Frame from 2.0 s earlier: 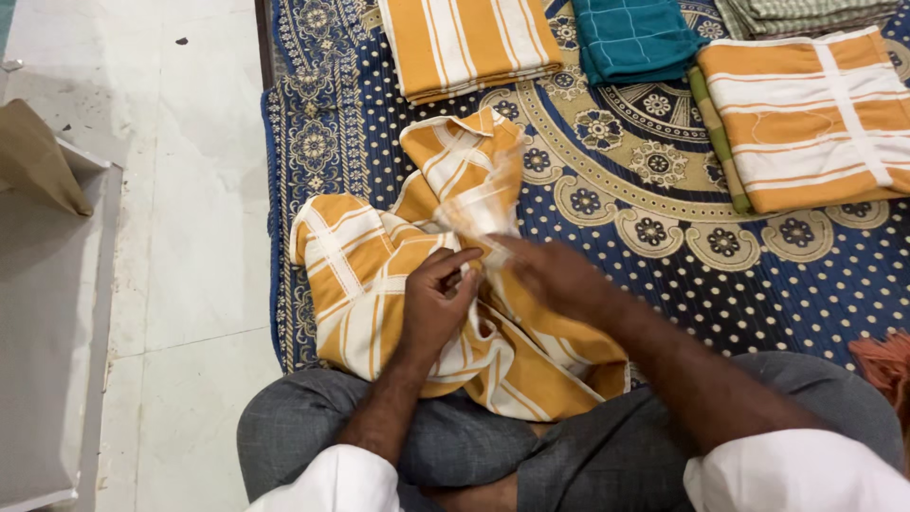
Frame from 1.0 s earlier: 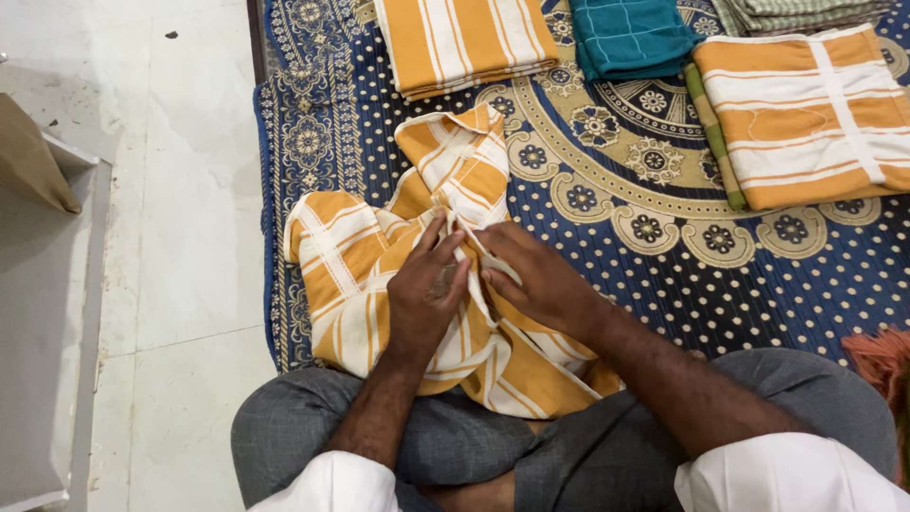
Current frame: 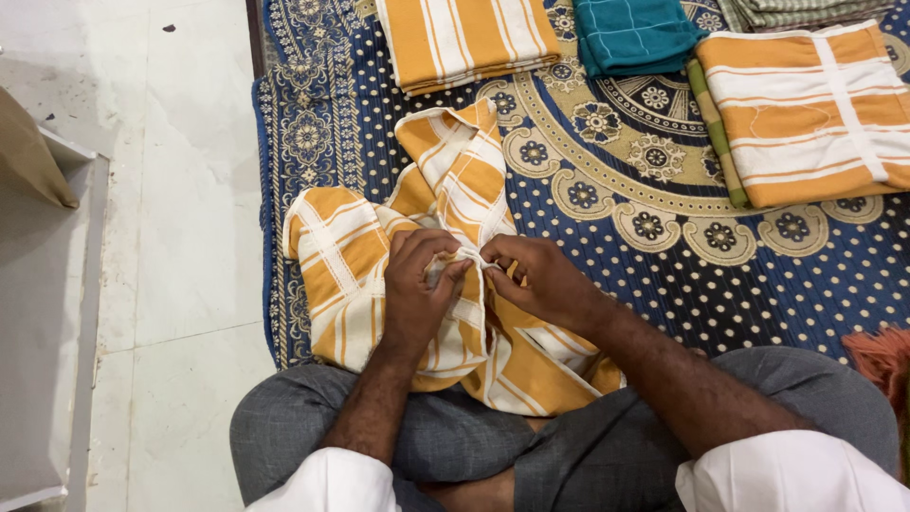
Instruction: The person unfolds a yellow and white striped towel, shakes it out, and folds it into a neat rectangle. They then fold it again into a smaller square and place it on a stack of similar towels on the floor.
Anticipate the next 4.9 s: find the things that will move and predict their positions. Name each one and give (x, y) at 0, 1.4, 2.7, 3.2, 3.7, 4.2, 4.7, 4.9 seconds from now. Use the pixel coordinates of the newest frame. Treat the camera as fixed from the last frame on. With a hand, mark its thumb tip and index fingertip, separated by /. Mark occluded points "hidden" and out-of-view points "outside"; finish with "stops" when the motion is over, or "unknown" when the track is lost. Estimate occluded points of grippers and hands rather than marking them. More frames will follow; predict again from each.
yellow and white striped towel: (462, 284) (482, 204) (559, 101) outside (516, 67) (487, 227) (480, 194) (473, 179)
left hand: (467, 263)/(455, 247) (236, 238)/(243, 234) (381, 261)/(383, 234) (193, 154)/(199, 133) (193, 135)/(196, 126) (353, 291)/(357, 280) (350, 309)/(351, 288) (253, 256)/(254, 252)
right hand: (484, 277)/(481, 262) (766, 152)/(784, 95) (673, 221)/(652, 214) (792, 104)/(781, 48) (882, 12)/outside (649, 274)/(643, 279) (643, 274)/(641, 275) (684, 185)/(664, 182)

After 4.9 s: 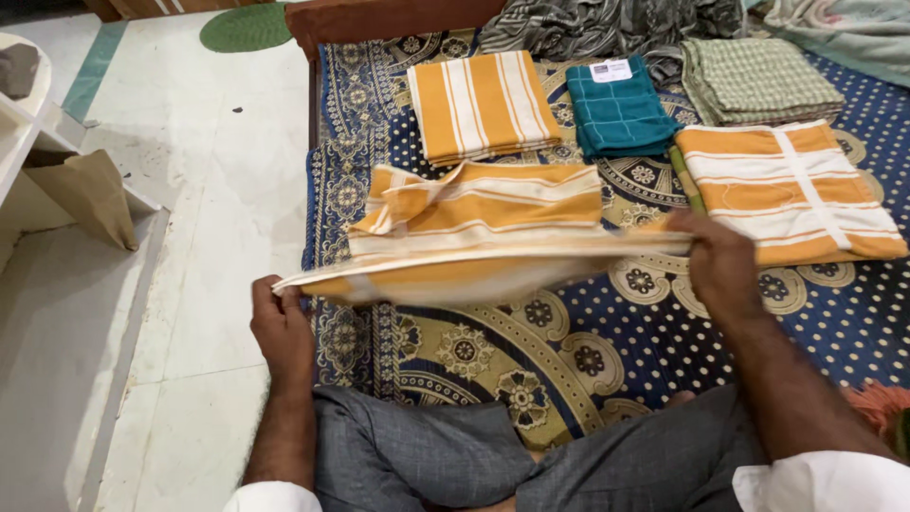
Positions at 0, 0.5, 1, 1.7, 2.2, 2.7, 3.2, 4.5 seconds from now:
yellow and white striped towel: (483, 239) (489, 218) (493, 253) (479, 257) (479, 274) (486, 312) (486, 312) (482, 305)
left hand: (291, 293)/(291, 290) (317, 304)/(317, 290) (365, 340)/(371, 331) (283, 290)/(284, 285) (292, 306)/(290, 295) (380, 327)/(366, 329) (356, 255)/(334, 240) (362, 222)/(363, 205)
right hand: (665, 250)/(649, 247) (648, 274)/(640, 272) (649, 323)/(648, 333) (694, 262)/(663, 248) (688, 289)/(664, 290) (651, 326)/(637, 319) (594, 227)/(600, 207) (584, 205)/(578, 189)

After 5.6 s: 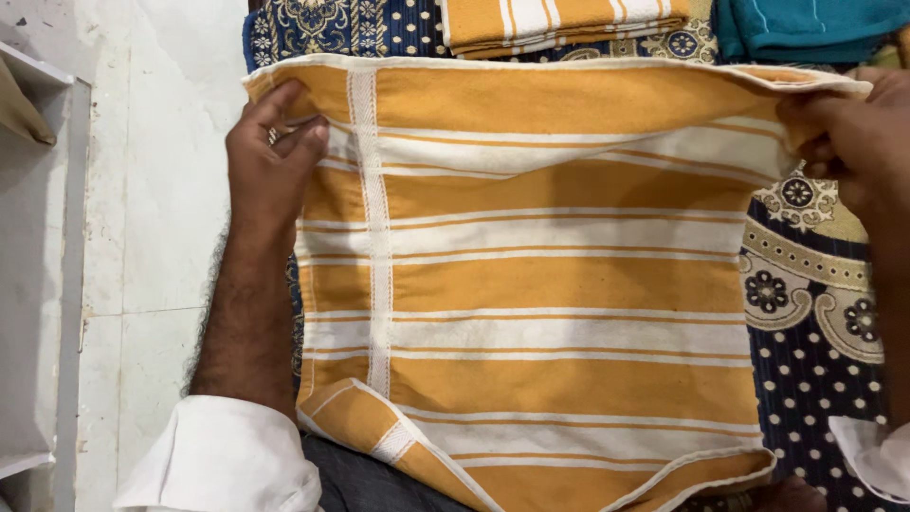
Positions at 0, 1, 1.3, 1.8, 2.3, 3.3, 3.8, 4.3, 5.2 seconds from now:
yellow and white striped towel: (529, 277) (531, 329) (532, 282) (524, 287) (527, 283) (540, 255) (522, 264) (510, 267) (536, 246)
left hand: (319, 128)/(298, 87) (330, 237)/(342, 230) (344, 159)/(289, 90) (408, 211)/(380, 153) (339, 164)/(313, 128) (337, 119)/(283, 44) (314, 148)/(298, 109) (327, 203)/(271, 147) (370, 391)/(361, 354)
right hand: (790, 103)/(801, 98) (744, 246)/(730, 249) (757, 118)/(837, 44) (627, 218)/(651, 155) (702, 166)/(710, 129) (743, 134)/(784, 43) (560, 208)/(575, 146) (669, 203)/(676, 144) (775, 421)/(765, 398)

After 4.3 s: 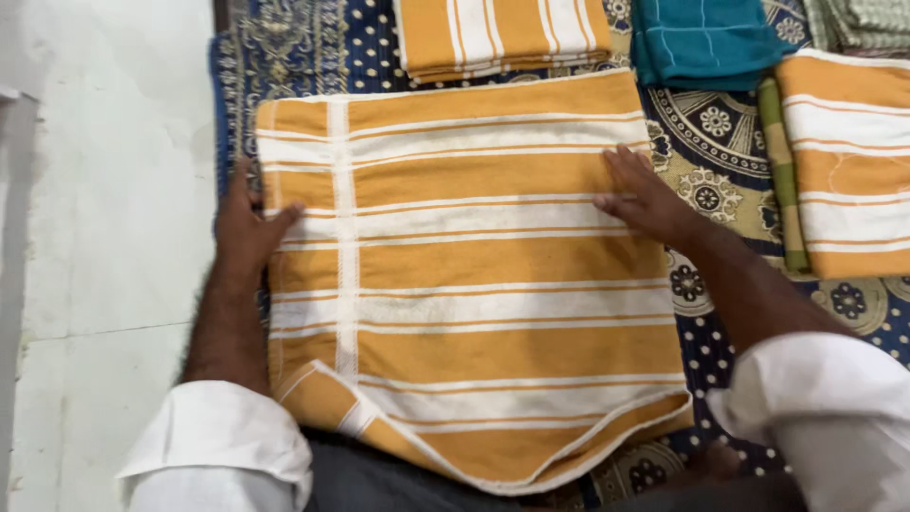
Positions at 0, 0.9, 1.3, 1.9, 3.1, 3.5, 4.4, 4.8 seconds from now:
yellow and white striped towel: (469, 270) (494, 265) (487, 260) (484, 231) (487, 237) (489, 235) (493, 239) (528, 299)
left hand: (302, 210)/(251, 159) (338, 388)/(330, 355) (326, 410)/(334, 364) (321, 307)/(275, 260) (271, 267)/(270, 263) (290, 270)/(293, 272) (231, 263)/(246, 266) (339, 351)/(346, 356)
right hand: (600, 209)/(603, 161) (698, 393)/(690, 376) (715, 361)/(705, 361) (677, 306)/(694, 251) (719, 263)/(713, 238) (697, 299)/(676, 275) (770, 234)/(757, 232) (745, 382)/(724, 369)

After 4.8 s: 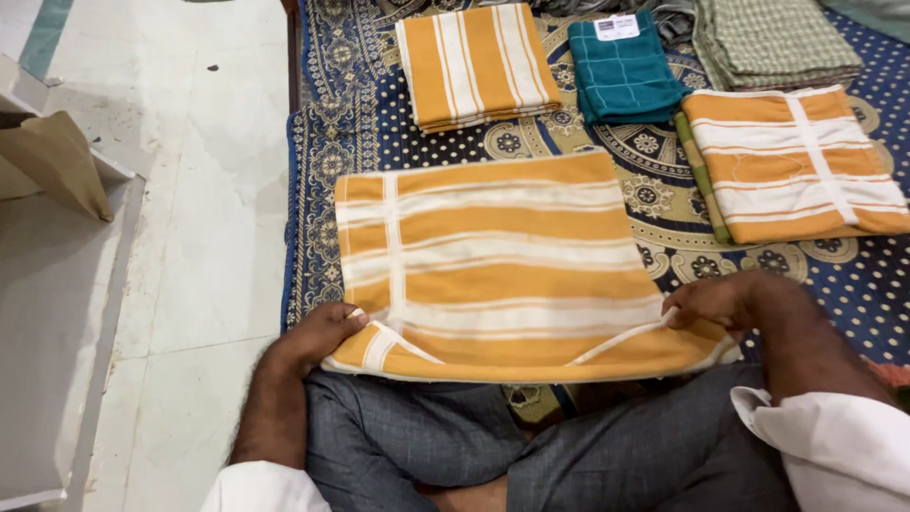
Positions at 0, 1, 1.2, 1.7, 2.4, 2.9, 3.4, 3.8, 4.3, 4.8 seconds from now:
yellow and white striped towel: (505, 273) (506, 241) (498, 235) (493, 234) (497, 231) (498, 235) (499, 231) (456, 276) stops
left hand: (364, 319)/(368, 328) (329, 212)/(328, 214) (332, 195)/(315, 195) (340, 189)/(333, 180) (366, 241)/(316, 218) (363, 310)/(342, 278) (344, 281)/(340, 285) (285, 268)/(240, 266) (302, 281)/(253, 273) (327, 275)/(318, 271)
right hand: (676, 326)/(663, 323) (665, 175)/(678, 164) (653, 159)/(656, 159) (609, 184)/(609, 162) (621, 231)/(626, 202) (649, 286)/(657, 279) (671, 269)/(673, 274) (622, 361)/(616, 368) (587, 255)/(609, 208) (589, 258)/(607, 234)

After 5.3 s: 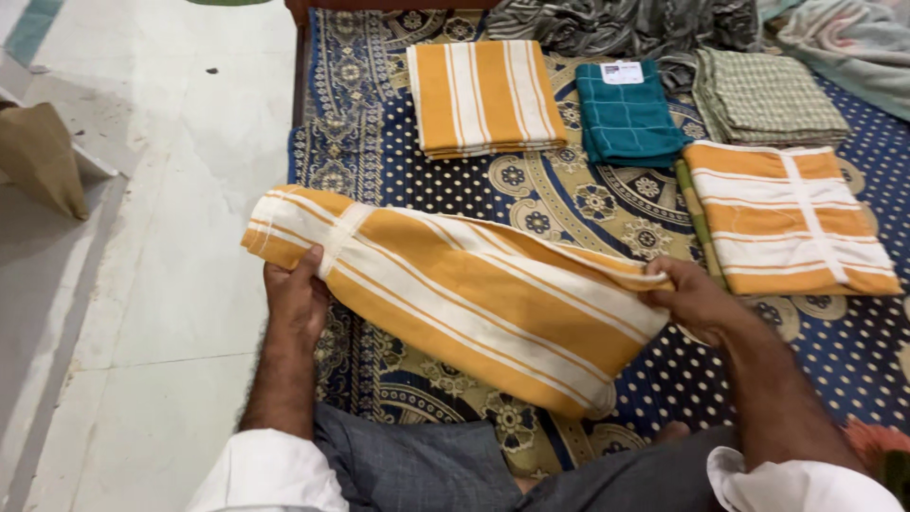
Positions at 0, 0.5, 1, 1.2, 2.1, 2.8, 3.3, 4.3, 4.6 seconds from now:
yellow and white striped towel: (469, 296) (477, 319) (512, 162) (478, 285) (476, 290) (501, 306) (505, 305) (504, 296) (508, 295)
left hand: (324, 254)/(312, 232) (334, 304)/(291, 276) (299, 243)/(291, 217) (329, 289)/(320, 281) (325, 271)/(326, 254) (340, 297)/(344, 304) (337, 305)/(350, 298) (358, 319)/(363, 310) (362, 300)/(361, 285)
right hand: (641, 298)/(642, 288) (627, 285)/(628, 278) (766, 176)/(789, 155) (670, 329)/(631, 310) (616, 311)/(617, 306) (653, 307)/(649, 294) (665, 314)/(659, 295) (528, 387)/(512, 379) (471, 381)/(462, 344)

